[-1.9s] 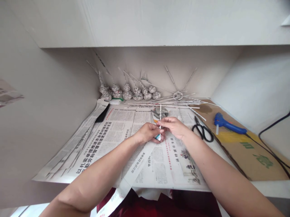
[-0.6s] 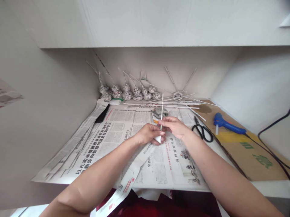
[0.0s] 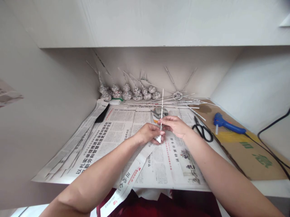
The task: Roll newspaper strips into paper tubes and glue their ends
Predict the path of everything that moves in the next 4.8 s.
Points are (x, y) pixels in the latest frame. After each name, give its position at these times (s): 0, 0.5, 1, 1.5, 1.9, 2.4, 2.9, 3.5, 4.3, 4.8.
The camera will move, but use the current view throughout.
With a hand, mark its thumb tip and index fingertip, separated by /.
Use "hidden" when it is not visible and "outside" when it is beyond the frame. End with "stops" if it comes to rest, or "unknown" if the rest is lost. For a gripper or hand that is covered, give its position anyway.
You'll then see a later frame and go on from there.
newspaper strip rolled into a tube: (161, 129) (162, 128) (163, 126) (163, 124) (164, 123) (164, 122) (166, 122) (167, 121) (165, 117) (166, 115)
left hand: (166, 132)/(165, 137) (167, 133)/(166, 138) (168, 135)/(166, 140) (168, 134)/(166, 138) (168, 134)/(167, 138) (168, 134)/(167, 138) (170, 136)/(167, 139) stops
right hand: (161, 120)/(160, 121) (161, 120)/(159, 122) (162, 117)/(163, 120) (167, 111)/(164, 116) (167, 115)/(166, 117) (169, 109)/(169, 109) (167, 113)/(163, 114) (167, 114)/(166, 117) (164, 118)/(162, 120) (166, 116)/(163, 118)

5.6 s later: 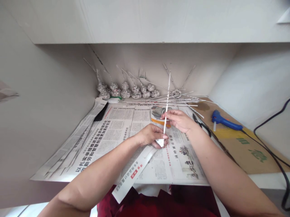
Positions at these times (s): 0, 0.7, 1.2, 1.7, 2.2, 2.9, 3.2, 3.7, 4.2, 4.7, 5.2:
newspaper strip rolled into a tube: (167, 108) (169, 104) (168, 99) (169, 97) (171, 95) (172, 94) (172, 93) (173, 92) (176, 93) (183, 90) (188, 103)
left hand: (170, 137)/(168, 140) (170, 137)/(168, 140) (169, 137)/(168, 139) (169, 137)/(168, 140) (169, 138)/(168, 140) (169, 137)/(168, 140) (169, 137)/(168, 140) (169, 137)/(168, 139) (166, 138)/(167, 135) (162, 131)/(163, 125) (153, 117)/(151, 117)
right hand: (165, 114)/(163, 116) (166, 112)/(164, 115) (165, 116)/(162, 116) (166, 113)/(163, 115) (167, 113)/(165, 114) (168, 111)/(165, 113) (168, 111)/(165, 113) (167, 113)/(164, 114) (168, 113)/(166, 114) (167, 111)/(168, 114) (168, 108)/(170, 112)

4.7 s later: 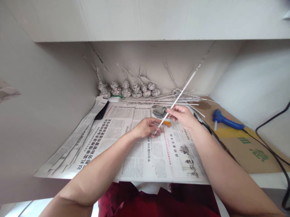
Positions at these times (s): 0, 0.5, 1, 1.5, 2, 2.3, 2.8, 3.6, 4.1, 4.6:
newspaper strip rolled into a tube: (184, 89) (189, 102) (190, 116) (192, 126) (187, 137) (181, 138) (179, 147) (180, 168) (181, 163) (179, 165)
blue hot glue gun: (225, 121) (225, 121) (225, 121) (225, 121) (225, 121) (225, 121) (225, 121) (225, 121) (222, 120) (218, 118)
left hand: (162, 130)/(163, 124) (153, 116)/(151, 116) (140, 104)/(141, 104) (134, 104)/(135, 104) (135, 103)/(136, 104) (133, 103)/(134, 104) (136, 105)/(136, 105) (149, 111)/(146, 110) (153, 115)/(152, 112) (156, 116)/(154, 114)
right hand: (167, 110)/(169, 113) (168, 107)/(171, 111) (163, 108)/(161, 112) (156, 119)/(154, 112) (156, 120)/(155, 126) (156, 121)/(155, 127) (153, 125)/(154, 130) (165, 143)/(164, 151) (228, 127)/(228, 117) (213, 122)/(214, 118)

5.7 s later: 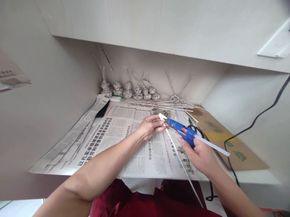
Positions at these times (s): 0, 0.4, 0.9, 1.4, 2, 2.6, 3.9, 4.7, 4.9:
newspaper strip rolled into a tube: (181, 163) (181, 162) (182, 162) (182, 162) (182, 162) (183, 162) (179, 158) (179, 160) (180, 158)
blue hot glue gun: (184, 131) (183, 131) (181, 132) (182, 133) (184, 132) (226, 139) (215, 128) stops
left hand: (166, 122)/(165, 117) (166, 122)/(165, 117) (166, 122)/(165, 117) (166, 123)/(165, 117) (166, 122)/(165, 117) (164, 122)/(161, 119) (158, 117)/(159, 115) stops
right hand: (181, 140)/(180, 136) (181, 140)/(180, 138) (181, 139)/(180, 135) (181, 139)/(180, 136) (183, 139)/(183, 134) (233, 145)/(230, 138) (163, 128)/(162, 133) (165, 130)/(163, 138) (164, 131)/(163, 135)

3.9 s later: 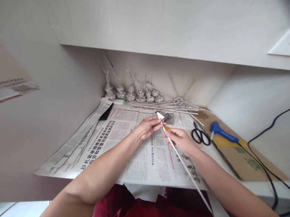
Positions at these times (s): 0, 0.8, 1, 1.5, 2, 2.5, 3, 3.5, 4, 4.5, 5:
newspaper strip rolled into a tube: (184, 165) (183, 167) (185, 165) (185, 168) (182, 167) (181, 149) (181, 155) (179, 155) (179, 157) (181, 156) (185, 162)
left hand: (161, 120)/(162, 118) (162, 122)/(163, 119) (161, 122)/(162, 118) (163, 122)/(163, 117) (164, 123)/(166, 122) (148, 109)/(152, 111) (166, 122)/(167, 126) stops
right hand: (166, 132)/(165, 137) (169, 134)/(167, 142) (167, 135)/(167, 140) (169, 134)/(168, 140) (168, 132)/(165, 140) (180, 149)/(179, 150) (175, 140)/(172, 148) (175, 142)/(174, 152) (171, 140)/(171, 147) (172, 139)/(173, 147) (173, 138)/(174, 148)

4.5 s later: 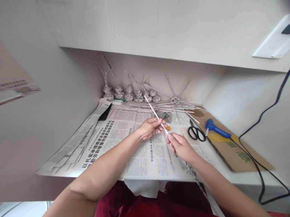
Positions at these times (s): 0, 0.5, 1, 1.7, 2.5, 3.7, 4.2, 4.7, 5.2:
newspaper strip rolled into a tube: (178, 151) (182, 156) (180, 159) (185, 161) stops
left hand: (163, 120)/(165, 123) (162, 119)/(164, 122) (163, 120)/(165, 123) (162, 119)/(164, 121) (161, 118)/(163, 120) (160, 117)/(162, 118) (159, 116)/(161, 118) stops
right hand: (169, 135)/(170, 143) (170, 135)/(172, 144) (169, 135)/(170, 144) (169, 133)/(171, 142) (168, 133)/(168, 141) (167, 133)/(168, 141) (167, 132)/(167, 141) (167, 132)/(166, 140) (166, 133)/(166, 137)

